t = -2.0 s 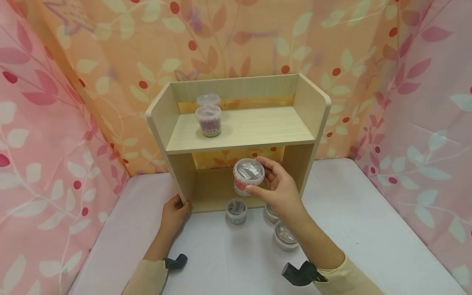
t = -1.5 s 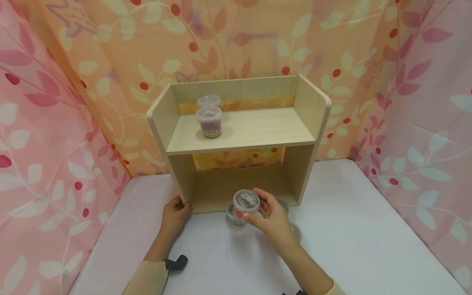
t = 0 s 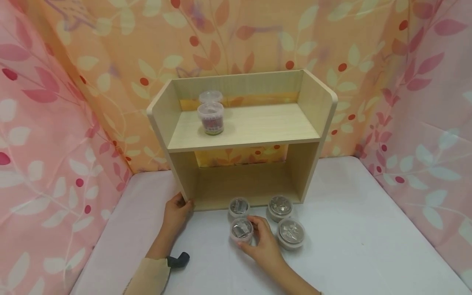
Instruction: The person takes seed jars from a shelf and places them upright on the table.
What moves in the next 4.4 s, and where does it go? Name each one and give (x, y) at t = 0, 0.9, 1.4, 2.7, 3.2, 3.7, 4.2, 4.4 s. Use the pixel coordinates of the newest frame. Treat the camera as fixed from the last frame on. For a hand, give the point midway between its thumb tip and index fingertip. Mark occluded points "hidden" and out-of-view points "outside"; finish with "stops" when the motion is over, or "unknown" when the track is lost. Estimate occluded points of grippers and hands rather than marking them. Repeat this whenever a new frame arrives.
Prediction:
right hand: (241, 233) (242, 230) (239, 204) (211, 103) (214, 111) stops

